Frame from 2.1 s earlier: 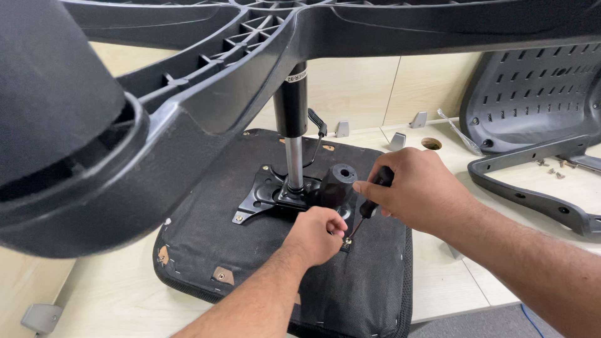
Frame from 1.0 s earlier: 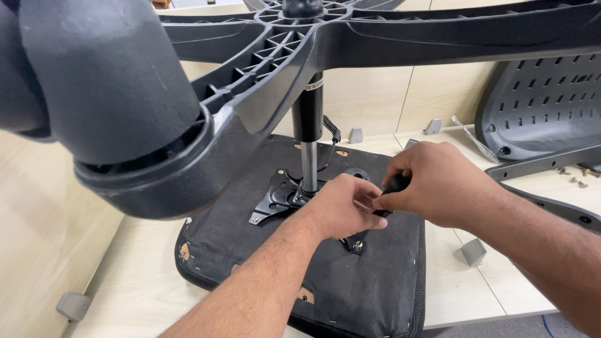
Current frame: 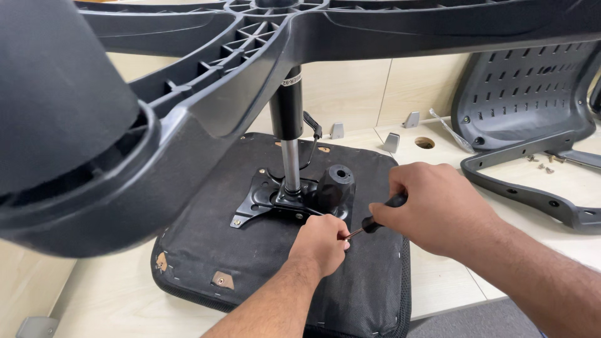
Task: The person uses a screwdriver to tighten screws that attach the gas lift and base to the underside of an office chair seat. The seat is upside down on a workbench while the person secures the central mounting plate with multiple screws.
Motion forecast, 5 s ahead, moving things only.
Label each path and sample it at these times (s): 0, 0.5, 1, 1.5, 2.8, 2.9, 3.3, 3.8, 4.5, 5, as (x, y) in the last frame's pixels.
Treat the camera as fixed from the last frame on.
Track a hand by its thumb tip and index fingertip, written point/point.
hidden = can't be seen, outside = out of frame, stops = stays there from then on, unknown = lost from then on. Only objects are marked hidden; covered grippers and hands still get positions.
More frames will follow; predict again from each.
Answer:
black-handled screwdriver: (376, 222) (356, 205) (358, 205) (347, 216) (362, 227) (364, 230) (373, 232) stops
small brass screw: hidden hidden hidden hidden (328, 233) (333, 231) (331, 228) (333, 231) (340, 227) (345, 224)
left hand: (346, 243)/(347, 243) (347, 241)/(345, 239) (347, 243)/(345, 242) (347, 240)/(344, 239) (322, 233)/(325, 222) (327, 229)/(331, 221) (329, 202)/(337, 204) (336, 222)/(337, 196) (343, 224)/(341, 205) (348, 228)/(343, 212)
right hand: (374, 215)/(410, 218) (361, 216)/(354, 205) (364, 205)/(363, 204) (354, 208)/(358, 213) (363, 240)/(365, 225) (365, 241)/(366, 227) (370, 235)/(369, 225) (372, 236)/(371, 231) (375, 230)/(373, 226) (377, 230)/(374, 227)

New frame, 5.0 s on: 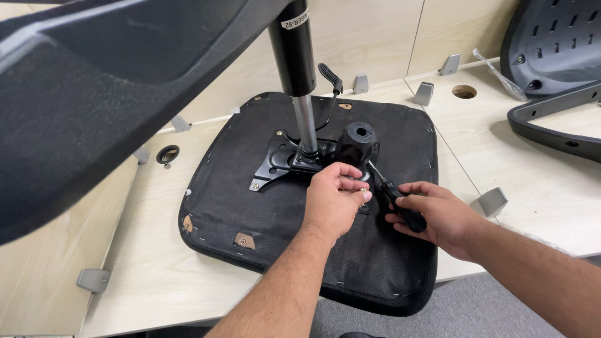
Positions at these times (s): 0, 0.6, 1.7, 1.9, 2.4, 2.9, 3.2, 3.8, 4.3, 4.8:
black-handled screwdriver: (396, 198) (393, 199) (404, 171) (399, 167) (374, 158) (371, 147) (364, 148) (361, 158) (367, 148) (364, 149)
small brass screw: (363, 192) (361, 200) (362, 201) (362, 202) (363, 204) (367, 190) (365, 194) hidden hidden hidden
left hand: (367, 196)/(362, 178) (363, 202)/(363, 193) (369, 209)/(363, 204) (368, 208)/(362, 204) (367, 210)/(363, 202) (371, 196)/(364, 198) (368, 199)/(360, 199) (368, 209)/(365, 206) (372, 201)/(368, 205) (371, 202)/(367, 204)
right hand: (400, 197)/(397, 194) (396, 196)/(394, 196) (395, 173)/(398, 173) (385, 170)/(392, 173) (356, 177)/(377, 171) (349, 165)/(382, 165) (363, 152)/(349, 131) (354, 176)/(357, 156) (349, 161)/(376, 143) (360, 149)/(342, 127)

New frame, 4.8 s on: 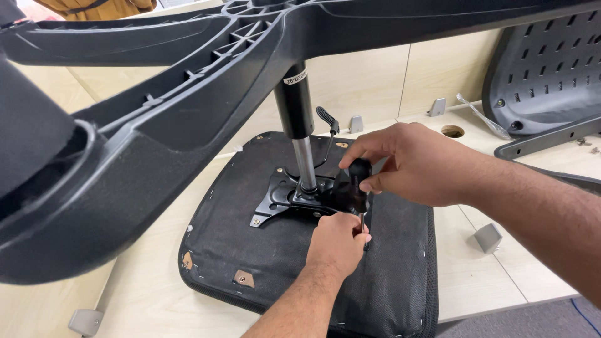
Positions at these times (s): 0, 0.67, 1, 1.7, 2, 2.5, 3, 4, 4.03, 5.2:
black-handled screwdriver: (360, 188) (369, 193) (371, 194) (372, 191) (371, 193) (367, 189) (370, 195) (364, 193) (363, 194) (368, 190)
right hand: (356, 188)/(339, 167) (370, 195)/(350, 176) (375, 194)/(355, 178) (357, 194)/(383, 181) (358, 204)/(354, 175) (357, 199)/(356, 172) (343, 216)/(338, 181) (348, 207)/(343, 177) (351, 207)/(343, 180) (363, 196)/(356, 173)

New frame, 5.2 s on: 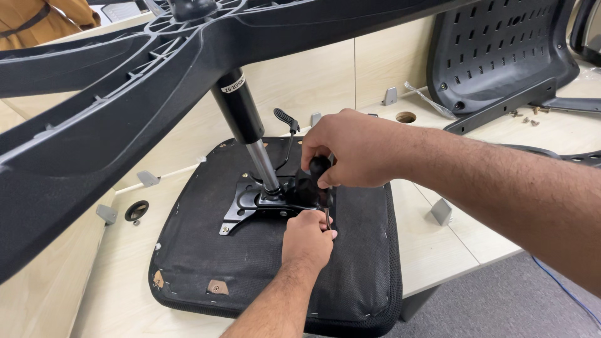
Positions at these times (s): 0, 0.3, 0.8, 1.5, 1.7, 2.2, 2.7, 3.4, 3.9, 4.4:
black-handled screwdriver: (322, 184) (311, 191) (309, 187) (309, 191) (314, 187) (303, 195) (307, 191) (313, 188) (315, 183) (307, 184)
left hand: (335, 231)/(331, 224) (336, 233)/(330, 235) stops
right hand: (317, 190)/(310, 169) (305, 210)/(299, 185) (297, 198)/(309, 173) (307, 202)/(293, 191) (305, 195)/(305, 184) (287, 208)/(285, 185) (296, 202)/(286, 180) (298, 193)/(319, 183) (314, 187)/(307, 183) (292, 187)/(312, 176)

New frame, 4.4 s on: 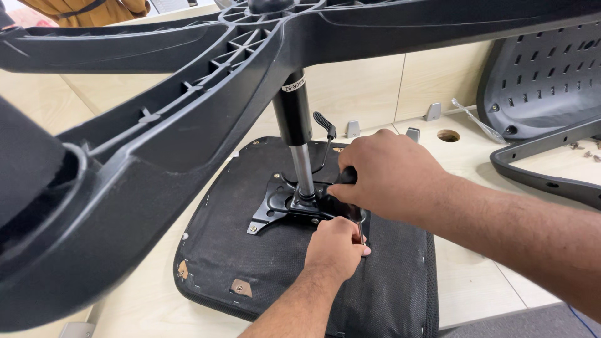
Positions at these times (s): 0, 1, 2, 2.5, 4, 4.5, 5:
black-handled screwdriver: (351, 195) (359, 192) (370, 200) (361, 193) (358, 205) stops
right hand: (335, 196)/(356, 187) (358, 195)/(382, 187) (367, 203)/(369, 189) (346, 193)/(380, 193) (378, 215)/(365, 209) (353, 206)/(378, 197) (358, 211)/(347, 198)

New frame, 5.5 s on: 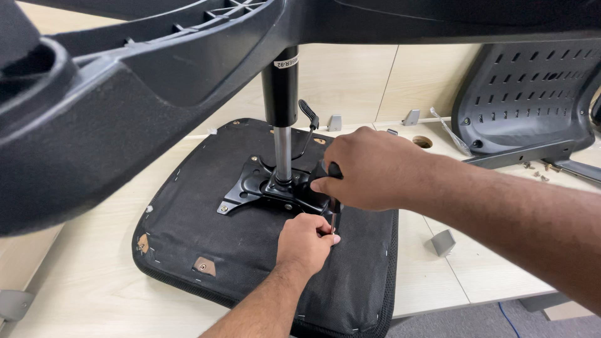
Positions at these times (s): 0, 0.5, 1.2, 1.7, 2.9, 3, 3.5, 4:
black-handled screwdriver: (335, 191) (338, 189) (342, 194) (342, 199) (354, 179) (354, 180) (350, 200) (352, 197)
left hand: (337, 240)/(332, 238) (337, 241)/(335, 237) (331, 243)/(331, 218) (333, 207)/(342, 183) (358, 197)/(354, 180) (359, 200)/(355, 184) (344, 232)/(339, 218) (331, 232)/(330, 227)
right hand: (324, 188)/(348, 190) (332, 190)/(351, 176) (346, 201)/(345, 184) (323, 195)/(364, 180) (342, 175)/(382, 172) (349, 172)/(379, 172) (341, 219)/(340, 197) (358, 216)/(351, 200)

